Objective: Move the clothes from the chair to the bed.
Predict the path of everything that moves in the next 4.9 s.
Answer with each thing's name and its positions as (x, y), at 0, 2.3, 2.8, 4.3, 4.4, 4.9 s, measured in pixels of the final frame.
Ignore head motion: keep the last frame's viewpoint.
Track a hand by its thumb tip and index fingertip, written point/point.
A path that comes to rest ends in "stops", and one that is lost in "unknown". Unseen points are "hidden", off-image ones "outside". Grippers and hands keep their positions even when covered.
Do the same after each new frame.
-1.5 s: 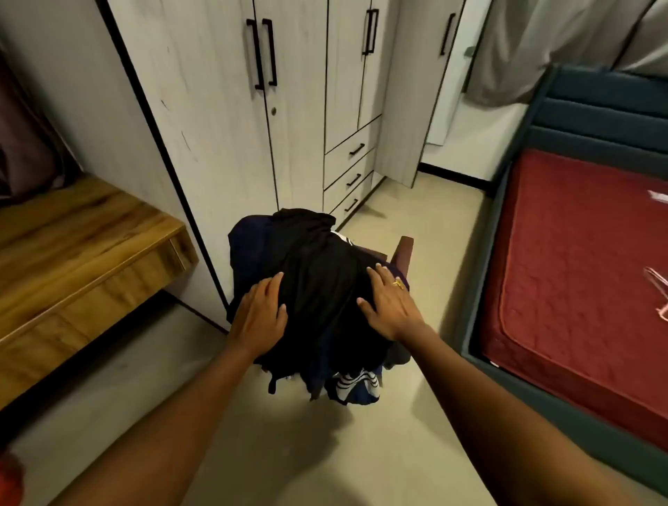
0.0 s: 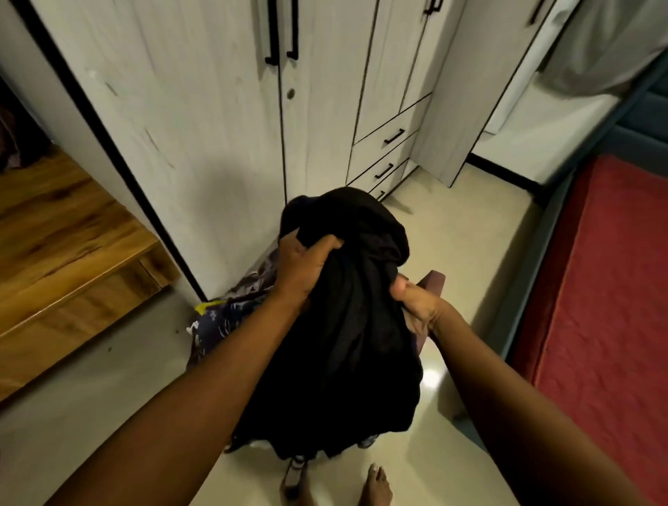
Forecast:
bundle of black and floral clothes: (332, 329) outside outside outside stops
white button-up shirt: hidden hidden hidden (365, 382) (365, 382) (349, 367)
bundle of navy and yellow clothes: hidden hidden hidden (419, 382) (419, 382) (393, 373)
left hand: (340, 242)/(341, 233) outside outside (579, 382)/(555, 355) (525, 384)/(506, 361) (330, 350)/(266, 338)
right hand: (390, 296)/(359, 283) outside outside (603, 383)/(593, 364) (560, 377)/(547, 355) (397, 337)/(406, 340)

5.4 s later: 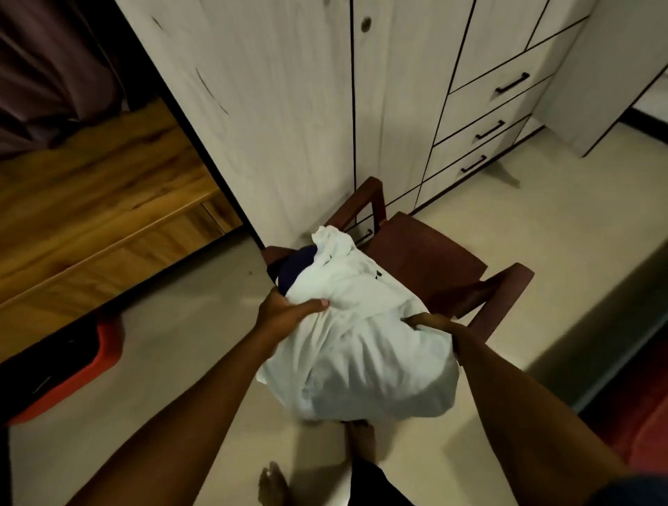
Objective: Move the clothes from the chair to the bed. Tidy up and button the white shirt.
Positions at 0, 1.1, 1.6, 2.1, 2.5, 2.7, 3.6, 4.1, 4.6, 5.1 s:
white button-up shirt: (360, 339) outside outside hidden hidden outside outside stops
bundle of navy and yellow clothes: (297, 271) (540, 294) outside outside outside outside outside stops
left hand: (331, 300)/(296, 287) outside/(570, 470) unknown

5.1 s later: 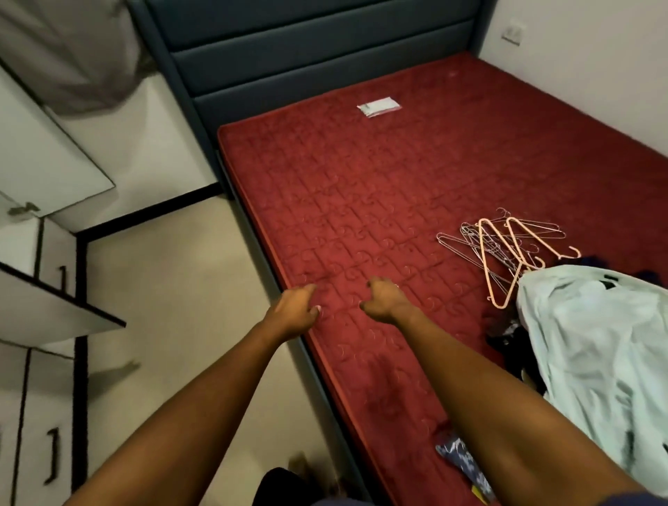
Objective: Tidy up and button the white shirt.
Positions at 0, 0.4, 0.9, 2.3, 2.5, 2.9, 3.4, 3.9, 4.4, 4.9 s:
white button-up shirt: (603, 360) (603, 360) (603, 360) (603, 360) (566, 342) (531, 312) (465, 286) (411, 212) (396, 241) (377, 269)
left hand: (318, 308)/(316, 287) (322, 245)/(322, 234) (332, 200)/(327, 180) (504, 256)/(509, 242) (512, 260)/(519, 245) (494, 222)/(493, 228) (386, 200)/(384, 197) (366, 175)/(361, 180) (365, 207)/(362, 207) (334, 216)/(326, 216)
right hand: (363, 304)/(374, 288) (360, 247)/(371, 238) (358, 203)/(367, 196) (566, 257)/(578, 252) (587, 282)/(594, 271) (509, 229)/(515, 228) (450, 247)/(452, 245) (414, 155)/(419, 139) (379, 226)/(381, 223) (373, 220)/(372, 218)

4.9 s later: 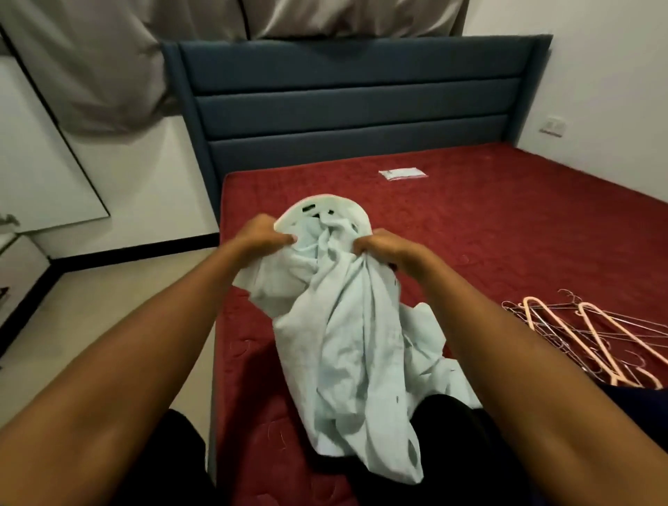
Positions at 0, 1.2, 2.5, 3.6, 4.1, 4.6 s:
white button-up shirt: (344, 334) (352, 328) (347, 252) (350, 297) (342, 302) (331, 328)
left hand: (294, 239)/(286, 240) (292, 255)/(291, 259) (332, 291)/(323, 288) (313, 332)/(301, 350) (298, 298)/(306, 316) (260, 331)/(261, 329)
right hand: (353, 251)/(355, 253) (364, 247)/(372, 257) (342, 270)/(352, 262) (319, 363)/(333, 337) (346, 296)/(334, 306) (331, 314)/(337, 296)

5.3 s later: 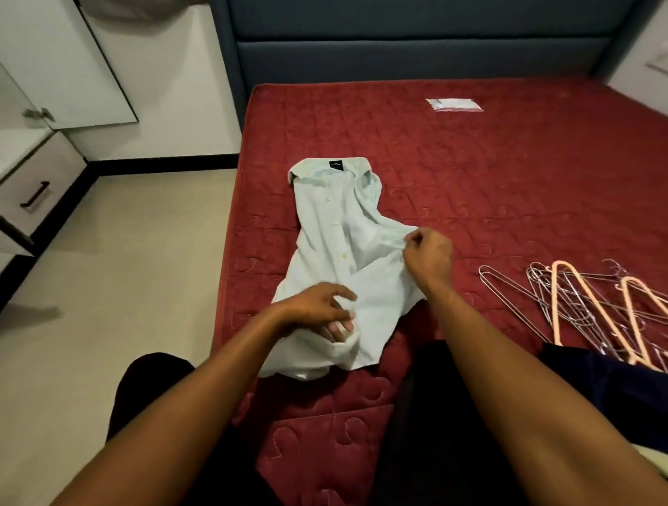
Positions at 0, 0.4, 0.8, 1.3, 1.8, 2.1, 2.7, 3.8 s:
white button-up shirt: (342, 266) (354, 265) (346, 263) (339, 276) (339, 273) (340, 271) (334, 280) (330, 301)
left hand: (352, 319)/(354, 305) (337, 296)/(334, 298) (332, 264)/(336, 282) (311, 344)/(311, 334) (332, 339)/(336, 337) (328, 341)/(328, 340) (321, 347)/(338, 340) (298, 344)/(311, 325)
right hand: (414, 246)/(407, 243) (448, 235)/(445, 242) (349, 288)/(362, 283) (364, 298)/(368, 285) (352, 336)/(360, 322) (370, 316)/(368, 303) (360, 280)/(364, 268) (366, 321)/(348, 321)

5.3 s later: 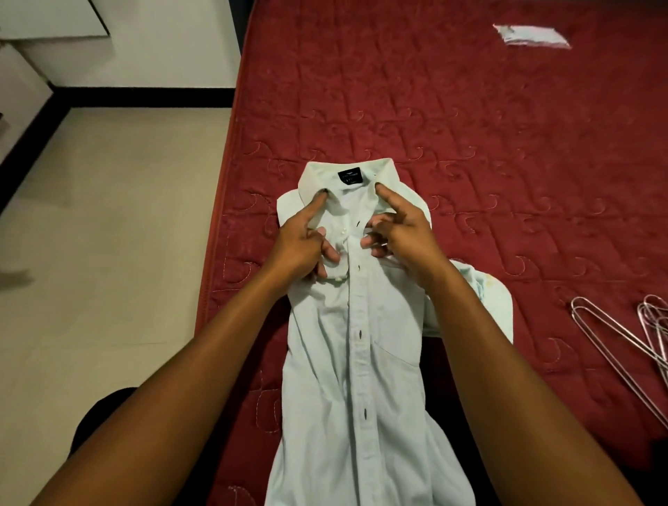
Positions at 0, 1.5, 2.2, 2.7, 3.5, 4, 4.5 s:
white button-up shirt: (357, 323) (356, 305) (354, 307) (349, 305) (351, 299) stops
left hand: (318, 229)/(323, 190) (331, 201)/(328, 197) (333, 209)/(330, 204) (329, 208)/(328, 200) (336, 209)/(327, 197) (332, 217)/(330, 213) (326, 216)/(324, 200)
right hand: (375, 226)/(374, 187) (383, 181)/(412, 157) (338, 207)/(367, 185) (344, 205)/(359, 192) (340, 217)/(357, 200) (338, 226)/(353, 208) (338, 222)/(354, 208)

